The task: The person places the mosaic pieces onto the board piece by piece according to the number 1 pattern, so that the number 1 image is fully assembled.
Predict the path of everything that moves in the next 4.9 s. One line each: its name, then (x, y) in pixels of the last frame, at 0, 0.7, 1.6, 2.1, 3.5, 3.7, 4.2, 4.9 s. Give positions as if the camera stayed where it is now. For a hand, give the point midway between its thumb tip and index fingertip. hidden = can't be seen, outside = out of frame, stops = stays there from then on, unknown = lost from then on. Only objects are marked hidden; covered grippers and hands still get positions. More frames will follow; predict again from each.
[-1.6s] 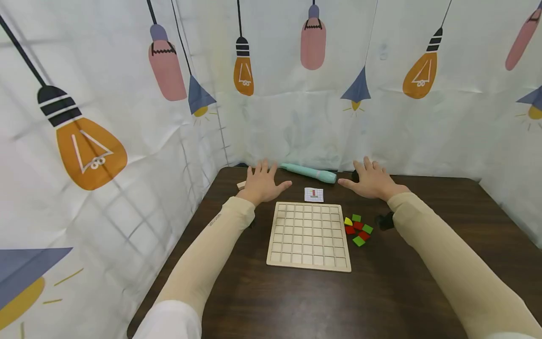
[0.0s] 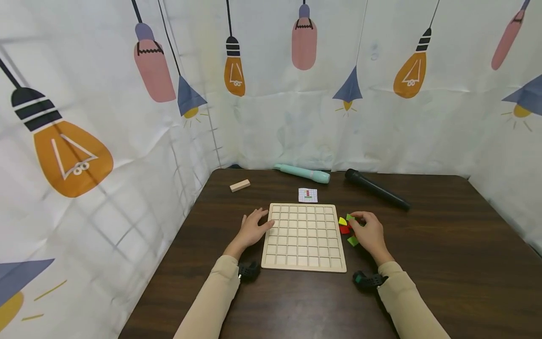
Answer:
yellow mosaic tile: (342, 221) (342, 221) (342, 221) (344, 221) (338, 217) (333, 216) (326, 213) (311, 209)
right hand: (345, 218) (336, 223) (338, 222) (339, 222) (334, 218) (329, 217) (320, 215) (303, 212)

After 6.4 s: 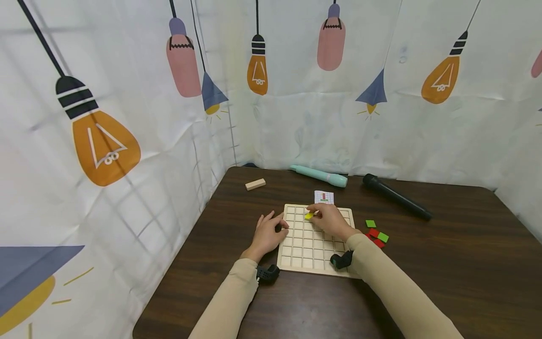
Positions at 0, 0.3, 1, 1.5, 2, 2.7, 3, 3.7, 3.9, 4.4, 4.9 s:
right hand: (300, 215) (300, 215) (301, 218) (303, 218) (306, 219) (342, 223) (353, 225) (371, 231) stops

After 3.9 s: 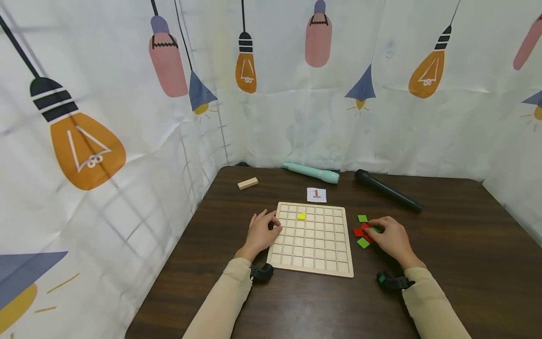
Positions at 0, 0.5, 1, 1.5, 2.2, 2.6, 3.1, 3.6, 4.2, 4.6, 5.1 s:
red square mosaic tile: (365, 227) (366, 226) (366, 225) (365, 225) (365, 225) (365, 225) (363, 219) (354, 218) (330, 214) (318, 217) (315, 216)
right hand: (362, 228) (362, 229) (362, 228) (362, 229) (362, 228) (362, 227) (360, 222) (347, 220) (323, 217) (311, 220) (307, 218)

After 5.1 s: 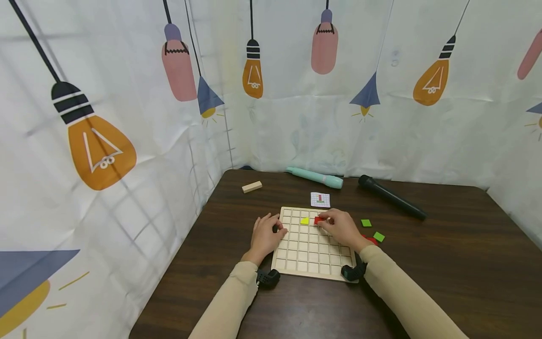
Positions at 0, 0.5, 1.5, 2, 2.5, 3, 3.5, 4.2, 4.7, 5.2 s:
right hand: (311, 222) (309, 221) (306, 222) (306, 222) (310, 223) (330, 226) (354, 233) (357, 237) (356, 238) (353, 230)

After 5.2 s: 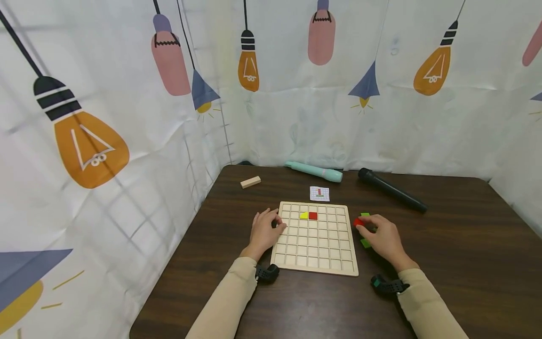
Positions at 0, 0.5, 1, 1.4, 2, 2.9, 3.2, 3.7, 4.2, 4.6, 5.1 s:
red square mosaic tile: (359, 222) (342, 224) (320, 225) (316, 224) stops
right hand: (352, 225) (335, 226) (313, 227) (308, 227) (306, 225) (305, 225) (306, 225) (306, 225) (307, 224) (314, 221) (344, 223)

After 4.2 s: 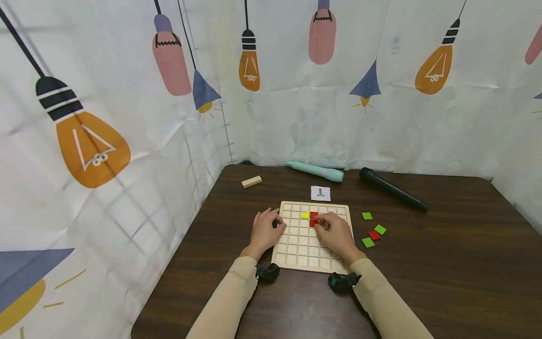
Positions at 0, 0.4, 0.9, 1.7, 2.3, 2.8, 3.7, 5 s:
red square mosaic tile: (374, 235) (374, 235) (374, 235) (374, 235) (374, 234) (374, 235) (375, 231) (364, 229)
right hand: (308, 224) (315, 220) (345, 222) (372, 234) (369, 236) (368, 238) (370, 235) (357, 232)

